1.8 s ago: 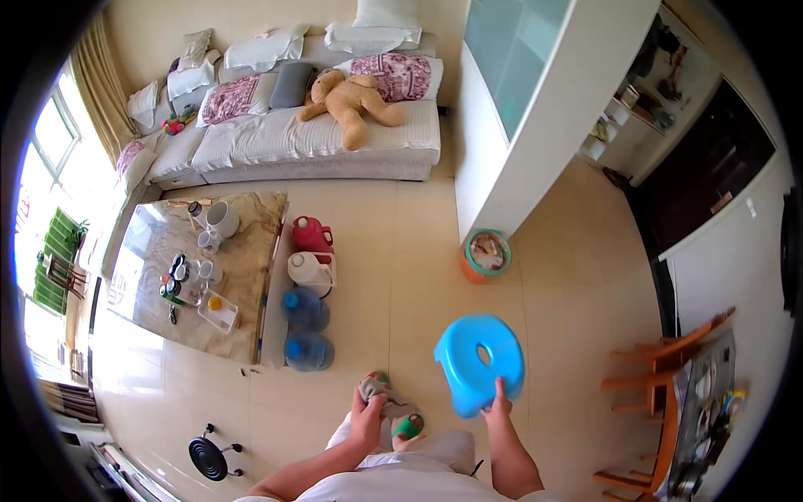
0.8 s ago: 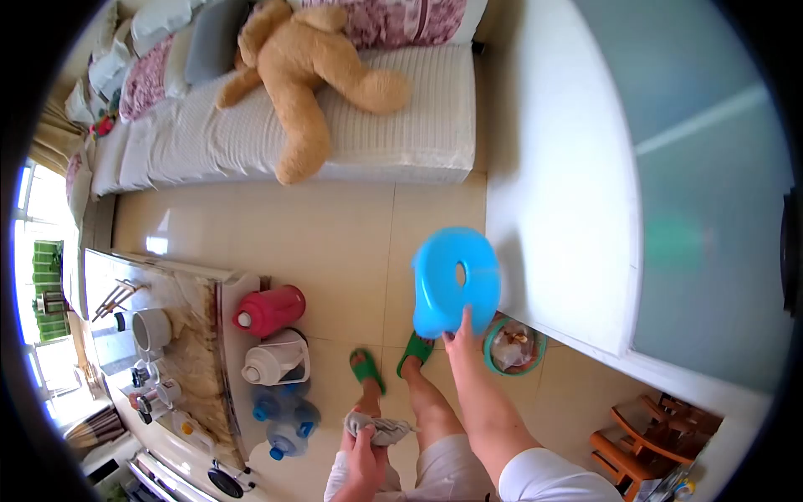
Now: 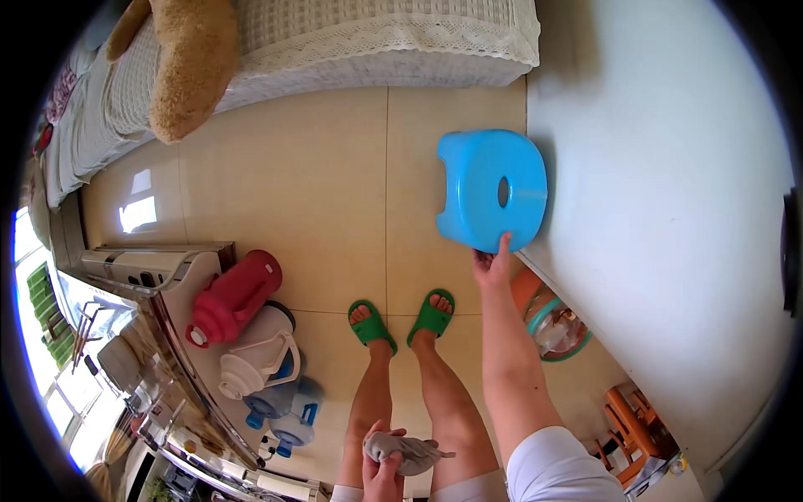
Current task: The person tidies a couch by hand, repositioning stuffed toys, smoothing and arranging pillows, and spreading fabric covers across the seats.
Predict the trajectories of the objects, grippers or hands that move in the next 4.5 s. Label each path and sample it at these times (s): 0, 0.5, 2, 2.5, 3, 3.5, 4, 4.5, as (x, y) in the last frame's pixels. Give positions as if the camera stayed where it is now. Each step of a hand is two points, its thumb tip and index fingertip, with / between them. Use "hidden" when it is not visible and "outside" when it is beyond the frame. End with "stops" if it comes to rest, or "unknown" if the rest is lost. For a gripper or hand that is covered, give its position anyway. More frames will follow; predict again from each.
gray cleaning cloth: (404, 452) (399, 479) outside (139, 353) (125, 335) (128, 349) (142, 373) (152, 387)
large white pot: (123, 360) (123, 360) (123, 360) (123, 360) (122, 359) (124, 369) (130, 386) (139, 396)
left hand: (399, 453)/(379, 425) (388, 480)/(374, 449) outside/(209, 497) (212, 468)/(220, 457) (139, 388)/(146, 382) (136, 390)/(140, 376) (141, 408)/(149, 394) (158, 410)/(167, 399)
right hand: (511, 234)/(491, 234) (488, 252)/(488, 255) outside (134, 365)/(127, 350) (128, 355)/(112, 331) (130, 365)/(119, 348) (141, 386)/(129, 367) (150, 400)/(134, 374)

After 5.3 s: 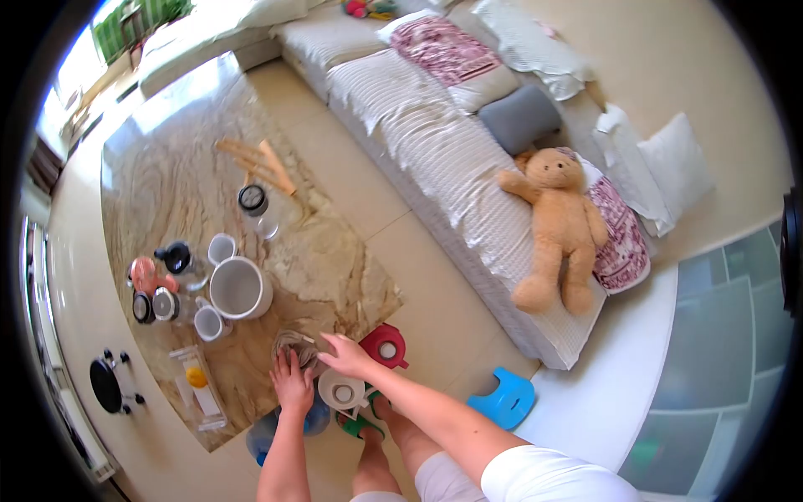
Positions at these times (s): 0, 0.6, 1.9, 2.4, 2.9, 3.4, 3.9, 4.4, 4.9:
large tan teddy bear: (561, 220) (561, 220) (561, 220) (557, 218) (554, 228) (597, 211) (593, 138) (615, 87) (625, 73)
left hand: (311, 374)/(290, 351) (390, 461)/(378, 463) (584, 249)/(578, 247) (567, 245)/(561, 246) (584, 238)/(578, 239) (602, 200)/(587, 200) (595, 119)/(577, 108) (610, 73)/(595, 60) (619, 64)/(609, 49)
right hand: (320, 355)/(322, 337) (503, 418)/(499, 426) (608, 271)/(605, 268) (583, 196)/(586, 193) (579, 208)/(581, 211) (641, 211)/(640, 205) (635, 133)/(635, 128) (644, 80)/(650, 81) (647, 77)/(651, 81)

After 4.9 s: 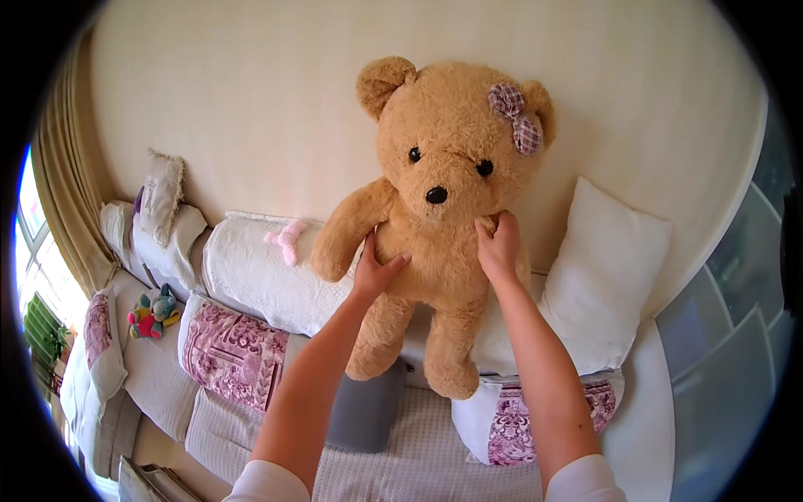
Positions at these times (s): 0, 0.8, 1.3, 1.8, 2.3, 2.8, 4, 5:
large tan teddy bear: (433, 245) (429, 271) (427, 272) (428, 275) (430, 281) (430, 283) (426, 272) (422, 281)
left hand: (407, 258)/(374, 226) (401, 261)/(392, 233) (373, 272)/(357, 258) (396, 273)/(386, 250) (398, 265)/(380, 253) (392, 284)/(383, 274) (408, 195)/(385, 180) (389, 211)/(381, 193)
right hand: (478, 222)/(491, 219) (485, 263)/(501, 241) (485, 278)/(505, 259) (452, 288)/(479, 264) (461, 289)/(493, 268) (463, 291)/(486, 286) (478, 212)/(504, 192) (487, 230)/(510, 206)

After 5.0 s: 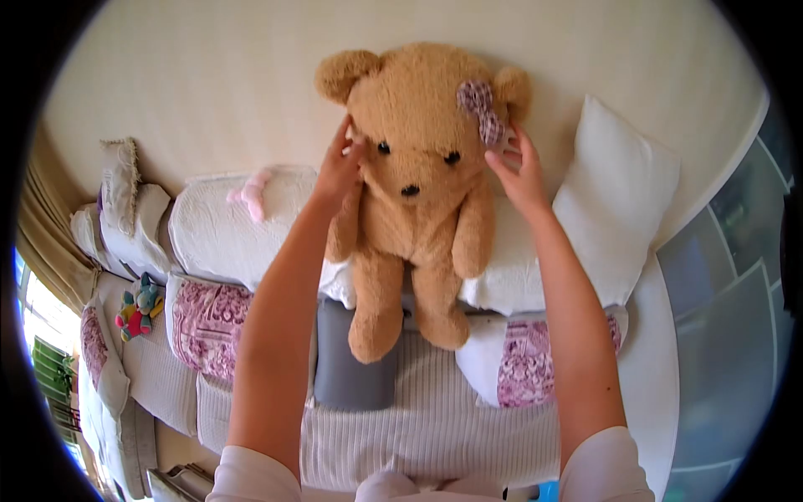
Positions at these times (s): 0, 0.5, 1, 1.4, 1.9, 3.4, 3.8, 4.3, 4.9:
large tan teddy bear: (412, 220) (446, 271) stops
white pillow with pink floral cover: (533, 359) (533, 359) (533, 359) (560, 364) (566, 373) (518, 403) (535, 391) (527, 392) (514, 392)
left hand: (363, 141)/(351, 121) (378, 390)/(375, 380) (400, 464)/(393, 450) (454, 492)/(449, 485) (502, 485)/(497, 479) (431, 456)/(434, 458) (421, 436)/(426, 427) (428, 431)/(432, 425) (396, 443)/(393, 440)
right hand: (488, 155)/(513, 127) (541, 305)/(554, 281) (524, 416)/(528, 406) (554, 352)/(565, 332) (559, 388)/(568, 381) (583, 412)/(576, 415) (591, 404)/(588, 405) (579, 409)/(569, 413) (582, 418)/(575, 421)

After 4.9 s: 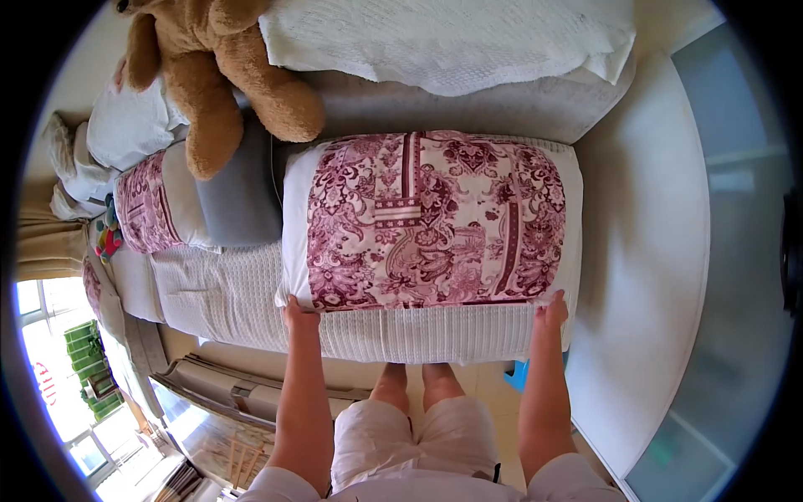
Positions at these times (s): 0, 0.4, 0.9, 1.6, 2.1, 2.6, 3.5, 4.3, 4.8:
white pillow with pink floral cover: (433, 223) (433, 248) (434, 251) (429, 267) (428, 265) (428, 275) (429, 281) (468, 210) (478, 168)
left hand: (288, 292)/(292, 289) (291, 316)/(290, 315) (310, 244)/(286, 251) (289, 267)/(286, 268) (286, 206)/(294, 221) (277, 225)/(273, 227) (325, 255)/(333, 223) (337, 209)/(348, 191) (373, 143)/(374, 122)
right hand: (563, 291)/(552, 293) (554, 317)/(550, 318) (571, 242)/(571, 251) (570, 262)/(580, 261) (566, 211)/(568, 220) (574, 223)/(580, 225) (512, 267)/(514, 242) (606, 210)/(596, 194) (596, 153)/(596, 139)

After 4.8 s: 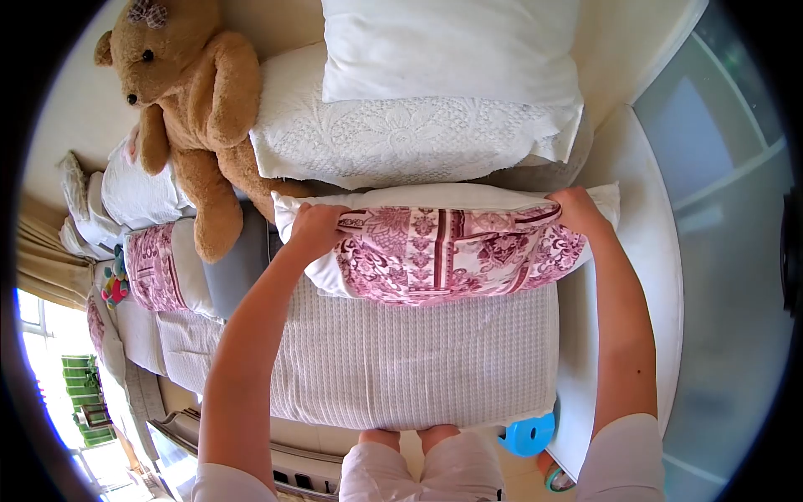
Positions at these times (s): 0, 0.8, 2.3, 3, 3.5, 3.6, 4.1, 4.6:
white pillow with pink floral cover: (445, 248) (457, 233) (440, 238) stops
left hand: (348, 236)/(349, 217) (359, 202)/(360, 182) (353, 409)/(340, 391) (255, 454)/(252, 445) (211, 444)/(210, 437) (202, 433)/(201, 426) (177, 394)/(178, 388) (162, 375)/(164, 370)
right hand: (548, 219)/(548, 206) (552, 203)/(551, 174) (435, 366)/(429, 349) (264, 420)/(265, 419) (220, 408)/(221, 406) (211, 397)/(213, 396) (175, 331)/(174, 323) (176, 291)/(168, 275)

